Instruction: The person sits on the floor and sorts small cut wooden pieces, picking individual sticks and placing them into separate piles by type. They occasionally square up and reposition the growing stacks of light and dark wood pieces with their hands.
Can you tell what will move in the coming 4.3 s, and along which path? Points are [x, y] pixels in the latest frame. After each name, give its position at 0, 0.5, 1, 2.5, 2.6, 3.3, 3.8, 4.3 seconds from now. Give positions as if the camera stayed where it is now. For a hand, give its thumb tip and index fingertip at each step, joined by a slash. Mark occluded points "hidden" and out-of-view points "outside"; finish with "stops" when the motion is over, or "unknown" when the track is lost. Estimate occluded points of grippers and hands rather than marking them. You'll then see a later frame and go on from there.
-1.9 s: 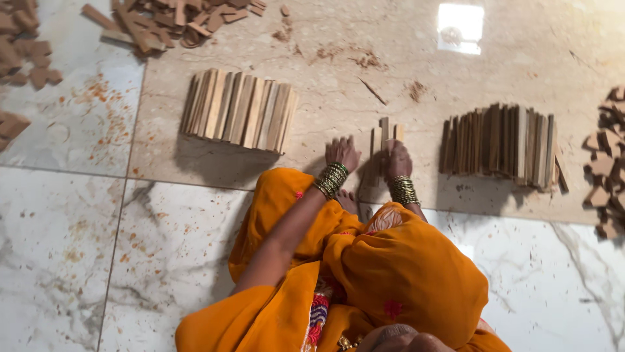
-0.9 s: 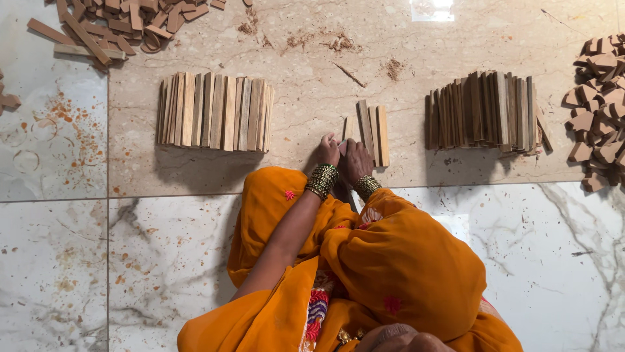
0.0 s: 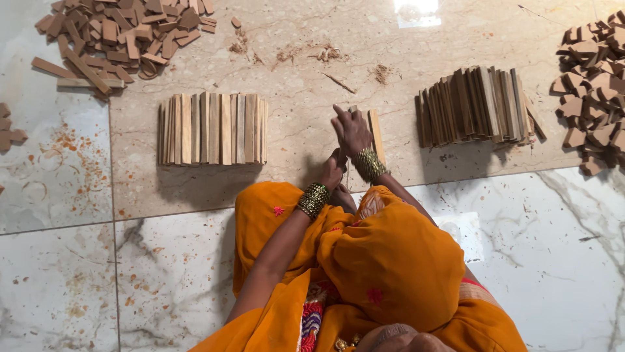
pale wooden stick: [343, 149] [336, 137] [335, 147] [334, 149] [334, 148] [326, 140] [346, 147] [303, 115]
small dark sandpaper piece: hidden hidden [333, 119] [328, 123] [329, 131] [340, 127] [348, 125] hidden
left hand: [350, 149]/[346, 140] [345, 147]/[344, 140] [337, 149]/[334, 137] [342, 146]/[334, 136] [343, 149]/[337, 138] [329, 143]/[327, 133] [352, 158]/[340, 153] [312, 135]/[298, 120]
right hand: [328, 119]/[331, 103] [320, 118]/[327, 98] [320, 117]/[325, 112] [324, 113]/[325, 122] [323, 116]/[324, 125] [342, 125]/[339, 129] [345, 116]/[345, 124] [343, 123]/[348, 130]

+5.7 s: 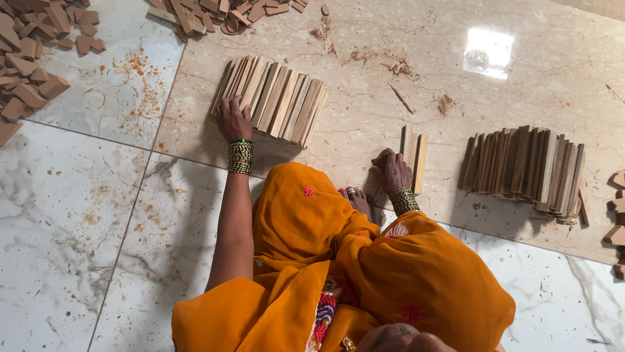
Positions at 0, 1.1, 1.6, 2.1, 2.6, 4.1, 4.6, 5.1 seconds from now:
grey-brown wooden stick: [405, 144] [414, 143] [435, 144] [388, 144] [406, 166] [391, 156] [393, 155] [371, 137]
small dark sandpaper piece: [380, 161] [390, 163] [379, 162] [368, 162] hidden hidden [396, 150] hidden
left hand: [249, 103]/[239, 94] [287, 105]/[267, 87] [378, 162]/[373, 146] [370, 141]/[376, 144] [389, 168]/[390, 157] [378, 166]/[372, 156] [383, 166]/[376, 152] [367, 139]/[354, 121]
right hand: [371, 167]/[389, 147] [379, 165]/[406, 145] [401, 153]/[407, 143] [366, 166]/[381, 147] [387, 133]/[400, 120] [383, 130]/[390, 127] [387, 137]/[381, 146] [373, 161]/[368, 165]

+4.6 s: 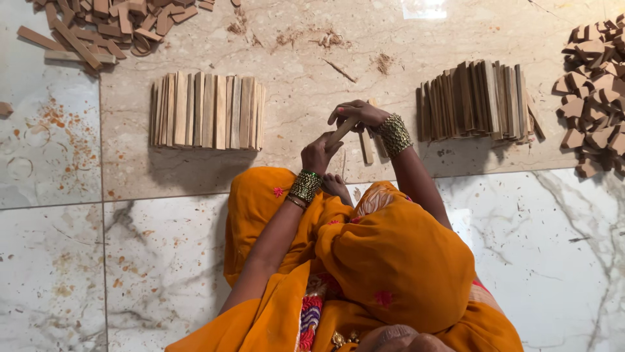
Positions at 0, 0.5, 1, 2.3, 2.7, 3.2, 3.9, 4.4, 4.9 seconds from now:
grey-brown wooden stick: [340, 133] [314, 122] [327, 139] [296, 97] [176, 97] [181, 97] [182, 105] hidden hidden
tan wooden stick: [365, 145] [365, 145] [365, 145] [365, 145] [365, 145] [365, 145] [364, 127] [332, 134] [336, 158]
left hand: [343, 142]/[333, 131] [318, 121]/[300, 107] [336, 136]/[328, 122] [289, 120]/[279, 107] [183, 113]/[164, 102] [189, 111]/[171, 98] [303, 112]/[295, 98] [326, 125]/[330, 124] [342, 142]/[343, 141]
right hand: [336, 113]/[334, 124] [332, 140]/[330, 146] [323, 121]/[322, 109] [347, 97]/[343, 92] [362, 112]/[370, 106] [362, 119]/[370, 111] [359, 134]/[367, 121] [336, 137]/[340, 122] [323, 126]/[327, 100]

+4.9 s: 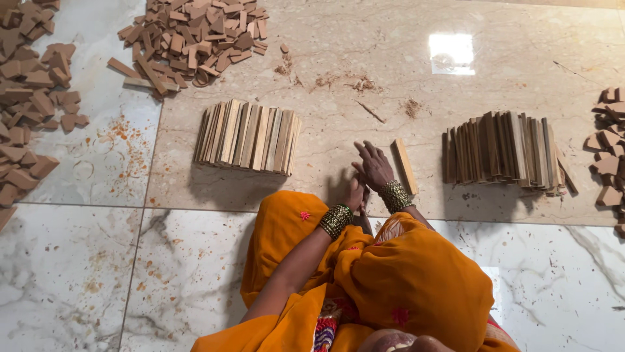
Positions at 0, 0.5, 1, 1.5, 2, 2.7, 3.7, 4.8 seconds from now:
tan wooden stick: [362, 186] [363, 179] [365, 179] [366, 181] [358, 180] [368, 179] [337, 173] [358, 176]
left hand: [367, 176]/[368, 177] [367, 178]/[371, 171] [371, 184]/[369, 171] [371, 186]/[369, 175] [363, 180]/[359, 174] [369, 190]/[365, 176] [336, 157]/[332, 149] [363, 174]/[361, 165]
right hand: [351, 159]/[357, 137] [356, 159]/[357, 138] [355, 153]/[364, 145] [363, 151]/[365, 148] [357, 158]/[364, 140] [360, 152]/[364, 157] [357, 178]/[350, 180] [360, 152]/[367, 154]

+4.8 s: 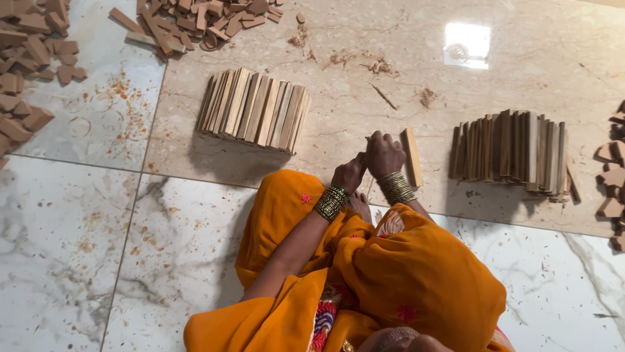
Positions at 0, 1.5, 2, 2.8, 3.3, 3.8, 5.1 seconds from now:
tan wooden stick: [362, 162] [261, 113] [239, 96] [238, 100] [238, 100] hidden hidden
yellowish wooden stick: [413, 157] [413, 157] [413, 157] [413, 157] [410, 147] [369, 140] [410, 140]
thin light wooden stick: hidden hidden hidden hidden hidden [356, 142] [376, 159]
small dark sandpaper piece: [371, 142] [369, 159] [369, 161] [376, 164] [404, 156] [372, 156] [383, 132]
left hand: [368, 161]/[367, 151] [259, 126]/[255, 117] [224, 114]/[220, 100] [244, 116]/[235, 102] [371, 161]/[374, 150] [366, 149]/[369, 148] [372, 170]/[371, 158]
right hand: [368, 137]/[375, 140] [365, 160]/[366, 154] [366, 163]/[365, 157] [374, 158]/[379, 145] [405, 162]/[414, 144] [364, 161]/[374, 138] [377, 131]/[373, 127]

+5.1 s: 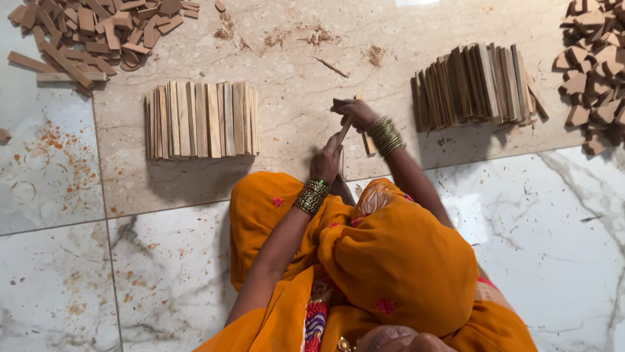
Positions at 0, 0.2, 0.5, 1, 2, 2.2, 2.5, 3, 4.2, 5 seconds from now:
yellowish wooden stick: [366, 131] [366, 131] [366, 131] [366, 131] [366, 131] [366, 131] [366, 131] [366, 131] [366, 131] [358, 112]
thin light wooden stick: [342, 133] [343, 128] [337, 133] [335, 139] [328, 133] [329, 139] [330, 136] [332, 136] [175, 106] [174, 117]
small dark sandpaper piece: [341, 105] [348, 94] [339, 95] [332, 110] [324, 115] [326, 116] [325, 106] [334, 110] [352, 135] [356, 123]
left hand: [341, 145]/[337, 133] [340, 137]/[335, 131] [338, 139]/[334, 134] [338, 141]/[334, 132] [330, 132]/[328, 122] [340, 139]/[335, 127] [335, 135]/[335, 130] [337, 134]/[338, 135] [185, 107]/[165, 98] [249, 100]/[244, 92]
right hand: [334, 106]/[329, 102] [342, 95]/[333, 89] [330, 104]/[333, 85] [324, 112]/[328, 102] [321, 130]/[325, 102] [320, 117]/[326, 105] [319, 109]/[324, 98] [331, 110]/[328, 102] [358, 141]/[354, 128] [360, 130]/[353, 112]

